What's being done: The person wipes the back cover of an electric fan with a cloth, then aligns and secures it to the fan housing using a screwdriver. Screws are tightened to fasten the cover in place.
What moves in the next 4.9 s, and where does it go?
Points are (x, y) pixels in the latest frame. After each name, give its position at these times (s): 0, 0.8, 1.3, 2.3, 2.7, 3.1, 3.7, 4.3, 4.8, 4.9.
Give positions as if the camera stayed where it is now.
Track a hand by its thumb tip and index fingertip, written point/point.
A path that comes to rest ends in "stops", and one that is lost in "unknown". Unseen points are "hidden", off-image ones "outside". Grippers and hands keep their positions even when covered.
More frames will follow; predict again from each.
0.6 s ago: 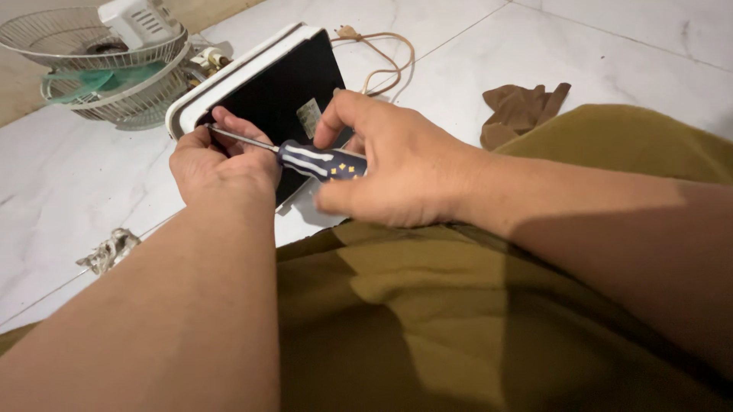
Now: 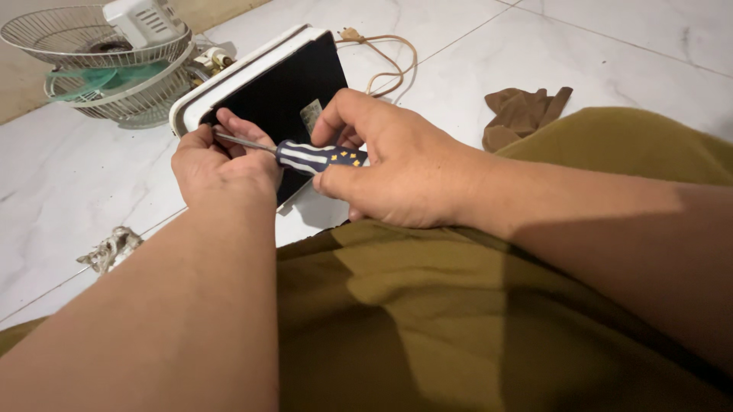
left hand: (204, 129)/(216, 122) (194, 131)/(209, 124) (190, 123)/(204, 118) (201, 127)/(212, 121) (198, 130)/(210, 122) (202, 131)/(212, 120) (200, 128)/(213, 116) stops
right hand: (320, 183)/(317, 143) (325, 173)/(324, 143) (322, 180)/(326, 144) (324, 185)/(330, 151) (327, 168)/(331, 148) (320, 208)/(311, 145) (323, 156)/(323, 146) (312, 188)/(324, 145) (289, 185)/(303, 155) (318, 216)/(309, 157)

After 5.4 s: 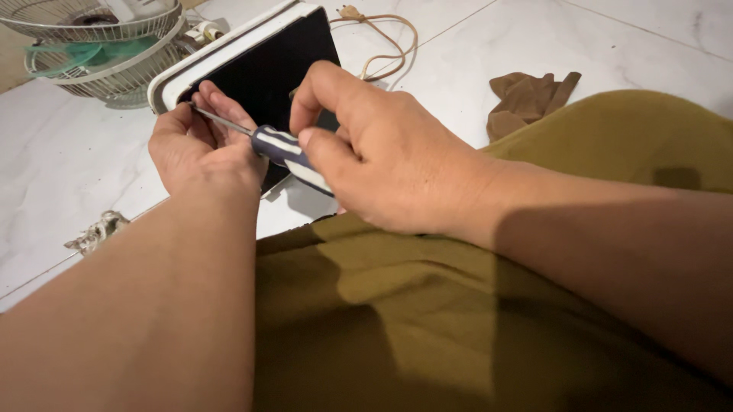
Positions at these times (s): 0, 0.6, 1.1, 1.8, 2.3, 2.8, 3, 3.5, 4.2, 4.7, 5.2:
screwdriver with navy and white handle: (271, 143) (266, 149) (266, 151) (258, 153) (256, 152) (246, 153) (244, 147) (245, 151) stops
left hand: (183, 106)/(197, 95) (174, 107)/(189, 99) (176, 107)/(189, 98) (168, 108)/(181, 98) (164, 108)/(178, 96) (161, 112)/(173, 102) stops
right hand: (307, 142)/(309, 131) (302, 166)/(310, 130) (303, 218)/(310, 150) (306, 217)/(308, 160) (288, 214)/(303, 152) (293, 176)/(298, 147) (281, 148)/(279, 139) (281, 197)/(296, 149) (277, 200)/(285, 151) (275, 209)/(284, 148) (273, 200)/(284, 151)

